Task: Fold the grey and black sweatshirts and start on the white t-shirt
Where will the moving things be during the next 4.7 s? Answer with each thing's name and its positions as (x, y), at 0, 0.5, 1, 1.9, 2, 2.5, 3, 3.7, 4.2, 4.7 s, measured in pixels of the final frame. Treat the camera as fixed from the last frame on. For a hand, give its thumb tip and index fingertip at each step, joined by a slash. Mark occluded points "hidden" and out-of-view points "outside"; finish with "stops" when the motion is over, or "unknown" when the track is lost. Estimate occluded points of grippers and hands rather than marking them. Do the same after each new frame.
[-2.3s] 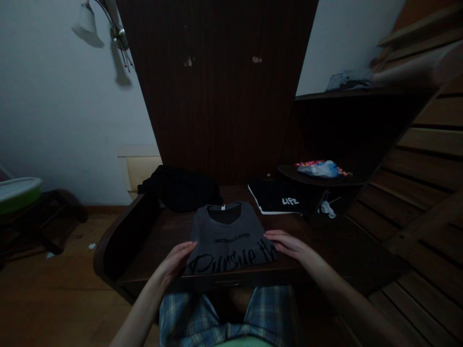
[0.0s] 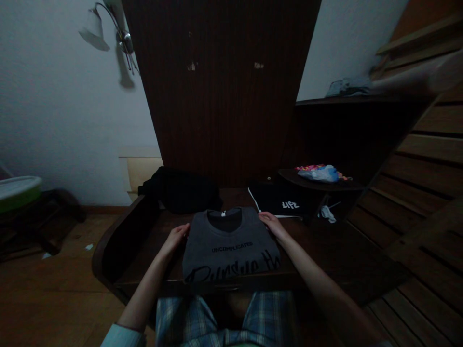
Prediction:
left hand: (193, 225)/(194, 232) (194, 227)/(192, 231) (187, 224)/(188, 230) (195, 214)/(189, 222) (194, 214)/(189, 221) (193, 214)/(187, 218) (192, 215)/(191, 221) (193, 215)/(192, 216) (199, 220)/(201, 215) (197, 213)/(198, 212)
right hand: (257, 217)/(259, 216) (257, 220)/(259, 216) (261, 217)/(265, 216) (256, 212)/(260, 213) (257, 212)/(260, 213) (259, 211)/(261, 212) (256, 212)/(263, 213) (259, 211)/(258, 211) (252, 217)/(248, 215) (257, 216)/(252, 215)

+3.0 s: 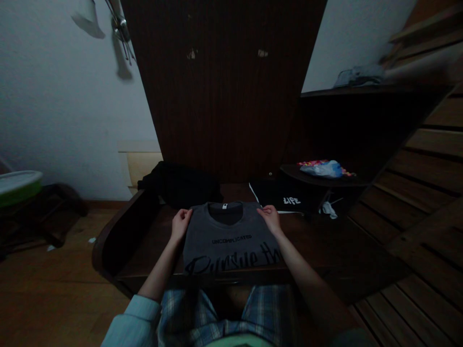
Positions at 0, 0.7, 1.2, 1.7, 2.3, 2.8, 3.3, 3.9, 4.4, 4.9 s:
left hand: (192, 210)/(191, 216) (193, 211)/(193, 211) (199, 216)/(201, 210) (197, 208)/(198, 207) (186, 245)/(183, 259) (195, 248)/(195, 252) (195, 250)/(192, 255) (190, 265)/(191, 256) (185, 260)/(180, 257) (189, 248)/(188, 257)
right hand: (257, 208)/(264, 209) (260, 207)/(259, 207) (253, 213)/(249, 211) (258, 212)/(253, 211) (276, 239)/(279, 253) (272, 244)/(272, 248) (271, 245)/(276, 247) (276, 255)/(270, 247) (277, 250)/(286, 249) (277, 238)/(275, 245)

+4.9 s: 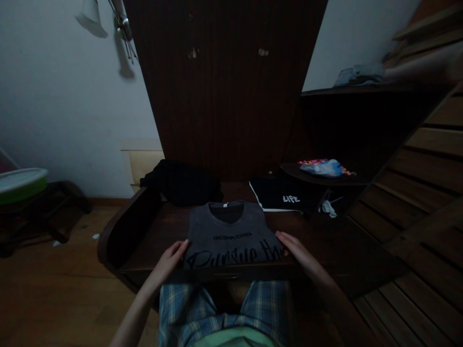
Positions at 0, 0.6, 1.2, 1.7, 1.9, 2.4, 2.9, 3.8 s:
grey sweatshirt with black lettering: (230, 236) (228, 237) (237, 228) (286, 181) (284, 183) (281, 189) (280, 191) (283, 193)
left hand: (190, 243)/(189, 252) (199, 235)/(194, 221) (207, 226)/(210, 213) (257, 188)/(264, 175) (264, 190)/(269, 180) (269, 201)/(264, 193) stops
right hand: (275, 235)/(273, 242) (257, 231)/(262, 231) (269, 216)/(264, 203) (314, 170)/(308, 165) (311, 175)/(304, 169) (303, 187)/(296, 183) unknown

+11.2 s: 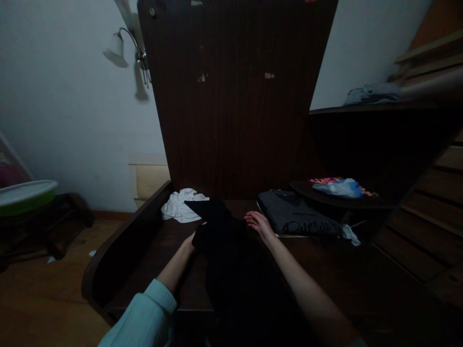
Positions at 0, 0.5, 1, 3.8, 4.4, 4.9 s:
right hand: (248, 212)/(246, 214) (248, 213)/(247, 211) (265, 206)/(265, 207) (240, 224)/(241, 217) (254, 215)/(252, 213) (298, 208)/(296, 206)

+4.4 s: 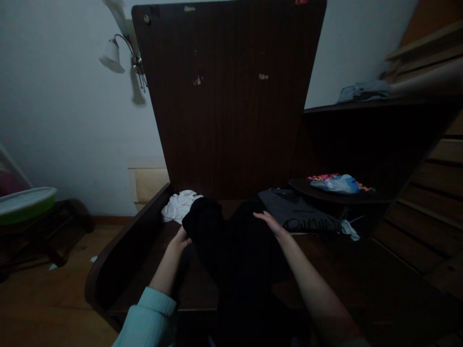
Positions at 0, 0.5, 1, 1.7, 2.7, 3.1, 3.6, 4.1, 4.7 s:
black sweatshirt: (242, 265) (240, 277) (246, 274) (240, 271) (236, 275) (231, 282) (228, 279) (227, 276) (229, 267)
left hand: (196, 219)/(201, 221) (160, 221)/(171, 224) (197, 239)/(193, 217) (152, 225)/(153, 220) (168, 213)/(168, 212) (211, 231)/(212, 219) (218, 234)/(217, 225) (230, 231)/(227, 223) (227, 222)/(226, 217)
right hand: (254, 215)/(252, 213) (296, 206)/(294, 204) (278, 208)/(282, 203) (302, 201)/(297, 199) (294, 205)/(286, 199) (255, 205)/(250, 195) (220, 234)/(224, 224) (231, 233)/(235, 224) (233, 224)/(236, 217)

